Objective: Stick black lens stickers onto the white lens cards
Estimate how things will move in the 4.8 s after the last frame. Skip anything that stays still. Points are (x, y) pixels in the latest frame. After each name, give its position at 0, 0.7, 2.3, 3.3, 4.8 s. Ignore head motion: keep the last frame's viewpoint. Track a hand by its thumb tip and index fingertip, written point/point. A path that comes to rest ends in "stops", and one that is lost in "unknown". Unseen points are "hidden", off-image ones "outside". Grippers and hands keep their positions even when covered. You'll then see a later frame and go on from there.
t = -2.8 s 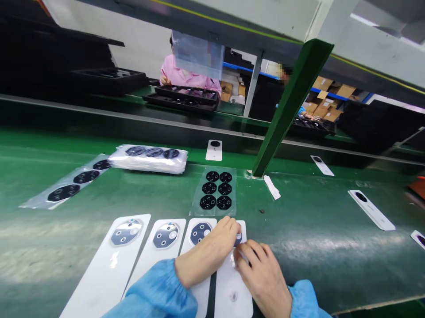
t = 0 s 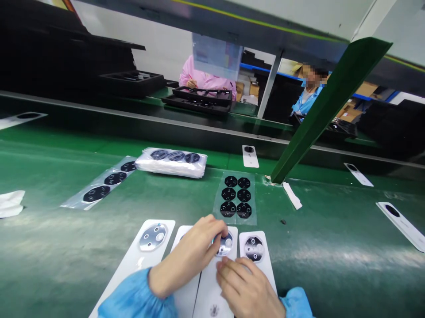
bunch of blue protective films: hidden hidden hidden outside (164, 313)
left hand: (215, 235)/(225, 239) (221, 229)/(230, 238) (165, 292)/(187, 258) (181, 232)/(190, 236) (132, 305)/(143, 302)

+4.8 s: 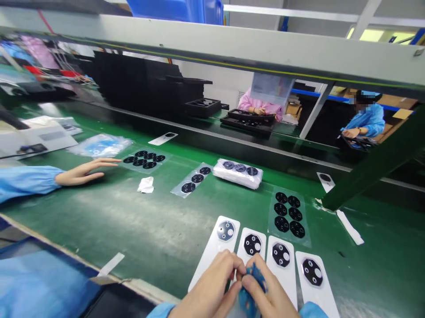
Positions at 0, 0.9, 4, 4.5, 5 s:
bunch of blue protective films: (250, 290) (222, 283) hidden hidden hidden
left hand: (232, 273)/(241, 273) (218, 232)/(232, 238) unknown
right hand: (246, 273)/(244, 280) (227, 266)/(219, 269) (342, 246)/(339, 250) outside (347, 304)/(345, 311)

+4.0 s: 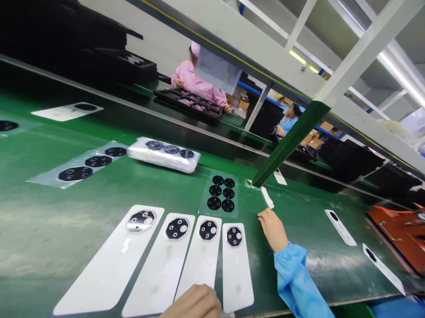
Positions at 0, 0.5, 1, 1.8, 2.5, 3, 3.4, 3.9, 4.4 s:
right hand: (258, 215)/(256, 218) (239, 286)/(237, 283) (249, 254)/(248, 260) (239, 233)/(231, 237) (237, 230)/(232, 235) (243, 239)/(238, 241) (243, 239)/(238, 241) (258, 228)/(256, 241) (213, 233)/(211, 233)

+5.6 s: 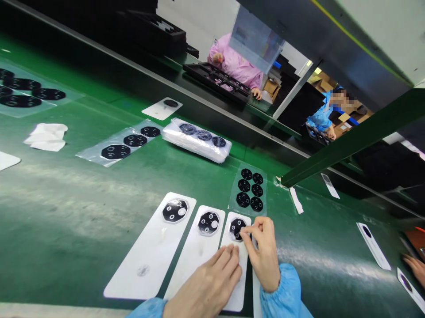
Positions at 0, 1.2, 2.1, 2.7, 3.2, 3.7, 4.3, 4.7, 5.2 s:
left hand: (232, 274)/(237, 265) (231, 273)/(236, 265) (226, 277)/(232, 266) (186, 272)/(206, 255) (195, 270)/(206, 255) (194, 269)/(206, 256) (191, 261)/(207, 251) (192, 252)/(200, 241) (188, 256)/(200, 244)
right hand: (248, 232)/(242, 234) (243, 223)/(237, 227) (244, 233)/(243, 239) (216, 231)/(210, 235) (216, 230)/(207, 232) (217, 227)/(209, 232) (226, 211)/(223, 225) (211, 219)/(206, 219) (210, 221)/(202, 224)

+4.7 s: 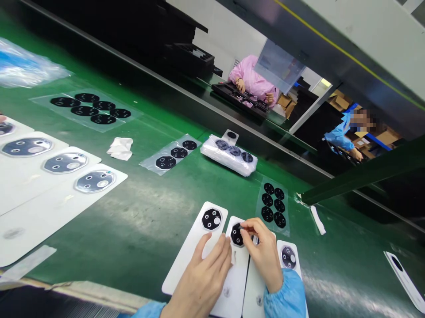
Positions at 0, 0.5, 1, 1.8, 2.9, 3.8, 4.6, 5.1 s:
left hand: (230, 259)/(234, 249) (227, 263)/(234, 253) (229, 260)/(232, 253) (228, 258)/(232, 252) (195, 245)/(206, 233) (195, 248)/(206, 235) (192, 247)/(205, 235) (192, 246)/(205, 236)
right hand: (244, 230)/(240, 229) (243, 231)/(236, 234) (243, 232)/(237, 234) (241, 230)/(236, 236) (216, 219)/(214, 221) (218, 218)/(214, 225) (215, 214)/(209, 219) (215, 212)/(209, 217)

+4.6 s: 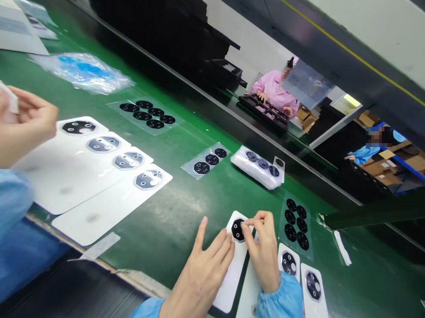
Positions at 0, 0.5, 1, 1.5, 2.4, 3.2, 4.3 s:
white phone back lens card: (315, 302) (315, 302) (315, 302) (315, 302) (315, 302) (338, 314) (242, 222)
left hand: (227, 255)/(236, 244) (226, 254)/(235, 245) (228, 251)/(236, 245) (229, 255)/(233, 241) outside outside/(313, 270) (250, 206)/(234, 185)
right hand: (247, 225)/(241, 228) (246, 222)/(240, 227) (348, 237)/(339, 257) (329, 233)/(328, 237) (329, 241)/(325, 233) (341, 269)/(335, 278) (305, 250)/(299, 237)

